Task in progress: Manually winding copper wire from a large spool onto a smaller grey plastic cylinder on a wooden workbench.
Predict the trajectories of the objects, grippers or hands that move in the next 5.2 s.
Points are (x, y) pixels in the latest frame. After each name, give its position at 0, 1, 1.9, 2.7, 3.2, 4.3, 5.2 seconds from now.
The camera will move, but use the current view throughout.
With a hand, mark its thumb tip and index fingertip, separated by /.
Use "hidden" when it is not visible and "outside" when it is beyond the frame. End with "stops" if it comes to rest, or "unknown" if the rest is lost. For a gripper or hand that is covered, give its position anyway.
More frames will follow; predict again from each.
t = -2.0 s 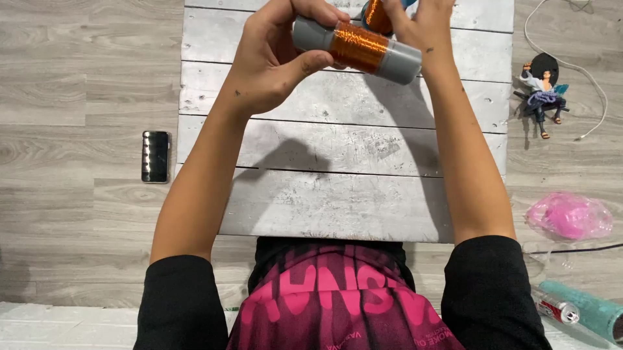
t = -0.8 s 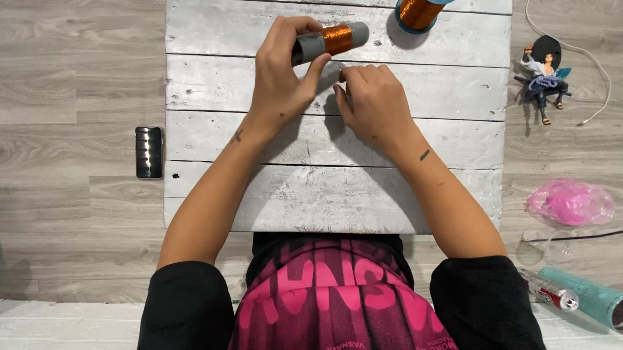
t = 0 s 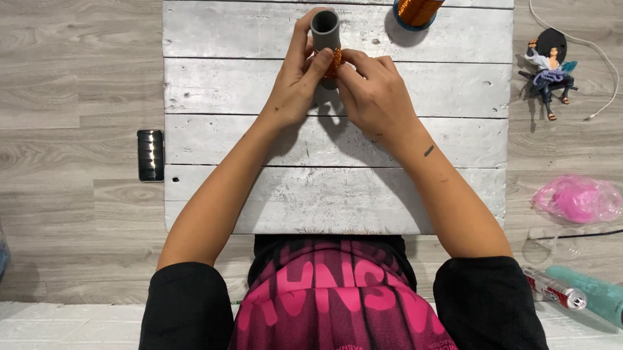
grey plastic cylinder wound with copper wire: (328, 53) (318, 89) (333, 77) (352, 50) (359, 52) (324, 95) (334, 27)
large blue spool of copper wire: (418, 9) (418, 9) (418, 9) (418, 9) (418, 9) (418, 9) (395, 34)
left hand: (332, 48)/(329, 14) (321, 46)/(342, 57) (327, 35)/(339, 60) (344, 77)/(351, 76) (338, 66)/(359, 74) (319, 100)/(322, 94) (323, 46)/(327, 14)
right hand: (342, 74)/(340, 76) (322, 101)/(342, 88) (328, 92)/(328, 88) (346, 59)/(343, 60) (350, 63)/(347, 63) (345, 74)/(355, 76) (351, 51)/(344, 19)

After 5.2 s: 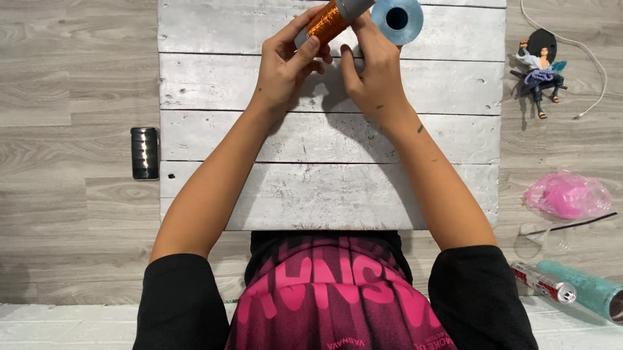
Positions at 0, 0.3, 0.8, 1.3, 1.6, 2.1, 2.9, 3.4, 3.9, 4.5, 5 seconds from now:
grey plastic cylinder wound with copper wire: (331, 21) (329, 29) (350, 55) (361, 114) (346, 160) (318, 46) (371, 111) (327, 201) (283, 121) (276, 19) (363, 100)
large blue spool of copper wire: (392, 26) (390, 29) (399, 29) (411, 25) (432, 31) (430, 32) (434, 28) (447, 19) (448, 18) (439, 27) (439, 27)
left hand: (320, 40)/(324, 8) (315, 42)/(327, 15) (328, 66)/(351, 44) (335, 113)/(370, 103) (338, 150)/(350, 154) (316, 62)/(306, 41) (351, 109)/(374, 98) (329, 190)/(328, 193) (281, 110)/(269, 110) (296, 13)/(285, 23) (334, 98)/(367, 79)
right hand: (348, 46)/(341, 13) (349, 54)/(343, 18) (345, 60)/(349, 17) (367, 46)/(355, 13) (377, 37)/(377, 64) (380, 26)/(395, 71) (361, 48)/(371, 61) (383, 34)/(387, 57) (408, 12)/(392, 64) (398, 27)/(386, 75) (415, 22)/(392, 68)

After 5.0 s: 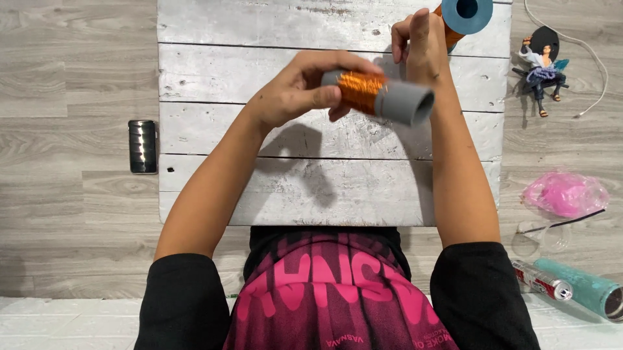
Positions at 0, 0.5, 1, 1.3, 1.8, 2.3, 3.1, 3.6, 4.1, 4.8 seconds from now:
grey plastic cylinder wound with copper wire: (371, 95) (345, 126) (321, 41) (326, 18) (348, 20) (353, 93) (327, 118) (335, 131) (332, 195) (265, 102)
large blue spool of copper wire: (458, 17) (458, 17) (458, 17) (458, 17) (458, 17) (458, 17) (458, 17) (458, 17) (463, 18) (488, 19)
left hand: (341, 92)/(375, 74) (339, 126)/(333, 116) (325, 62)/(300, 44) (333, 32)/outside (340, 39)/(345, 9) (341, 94)/(353, 93) (316, 128)/(304, 131) (326, 136)/(304, 141) (322, 201)/(324, 195) (251, 108)/(225, 110)
right hand: (424, 15)/(397, 63) (387, 17)/(414, 61) (383, 16)/(415, 61) (376, 23)/(411, 64) (384, 33)/(399, 73) (361, 65)/(391, 63) (358, 74)/(394, 58) (356, 65)/(395, 50) (367, 74)/(400, 49) (394, 15)/(426, 50)

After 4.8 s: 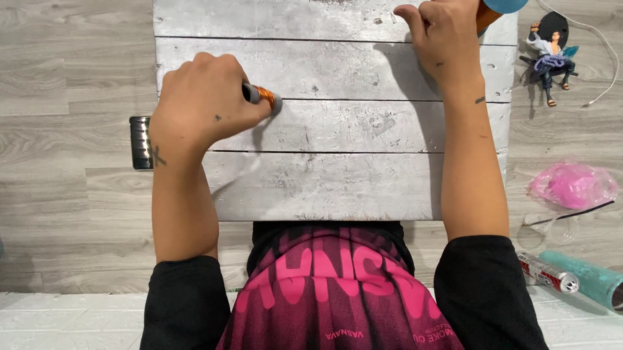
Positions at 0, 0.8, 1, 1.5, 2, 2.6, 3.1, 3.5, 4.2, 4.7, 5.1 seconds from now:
grey plastic cylinder wound with copper wire: (264, 97) outside outside (332, 85) outside outside outside (320, 19) (346, 77) (355, 45) (361, 33)
large blue spool of copper wire: (494, 7) (478, 8) stops
left hand: (249, 104)/(223, 107) outside outside (328, 86)/(311, 89) outside outside (316, 18)/outside (319, 37)/(330, 18) (362, 89)/(342, 81) (360, 56)/(358, 26) (356, 47)/(363, 5)
right hand: (396, 5)/(429, 41) (398, 14)/(415, 51) (411, 3)/(432, 46) (401, 8)/(424, 42) (409, 3)/(427, 45) (385, 0)/(390, 16) (372, 1)/(366, 6) (375, 16)/(374, 26) (368, 47)/(397, 50) (381, 30)/(394, 43) (363, 43)/(375, 51)

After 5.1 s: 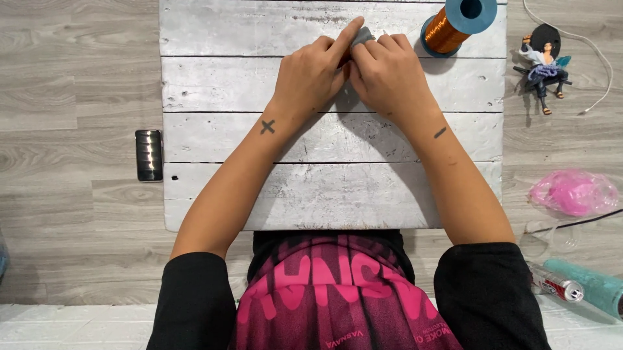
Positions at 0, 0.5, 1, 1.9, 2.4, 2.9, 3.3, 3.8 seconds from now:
grey plastic cylinder wound with copper wire: (351, 49) (332, 41) (332, 46) (342, 45) (343, 47) (342, 50) (345, 46) (349, 50)
left hand: (348, 62)/(353, 23) (344, 50)/(330, 31) (343, 53)/(334, 31) (344, 33)/(349, 32) (344, 39)/(343, 36) (344, 33)/(349, 35) (348, 39)/(355, 37) (353, 44)/(361, 47)
right hand: (354, 58)/(366, 66) (369, 43)/(368, 47) (366, 43)/(358, 41) (360, 45)/(357, 45) (362, 45)/(361, 46) (362, 41)/(360, 41) (371, 36)/(371, 45) (377, 33)/(377, 43)

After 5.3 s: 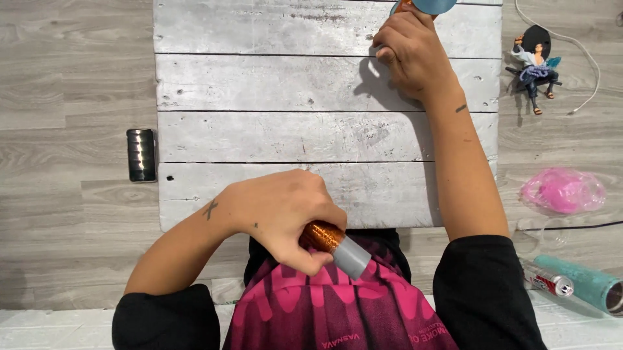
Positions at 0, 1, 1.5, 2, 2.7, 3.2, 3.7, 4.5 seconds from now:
grey plastic cylinder wound with copper wire: (328, 241) (289, 75) (298, 89) (308, 110) (302, 78) (292, 67) (294, 71) (296, 82)
large blue spool of copper wire: (420, 5) (411, 19) stops
left hand: (321, 255)/(317, 238) (297, 82)/(291, 84) (303, 91)/(304, 104) (314, 116)/(309, 128) (315, 85)/(314, 67) (309, 74)/(294, 58) (302, 71)/(296, 62) (298, 73)/(309, 77)
right hand: (380, 47)/(378, 50) (321, 92)/(347, 27) (323, 96)/(325, 102) (329, 97)/(332, 107) (326, 92)/(343, 103) (329, 81)/(325, 86) (325, 87)/(319, 89) (328, 76)/(329, 85)

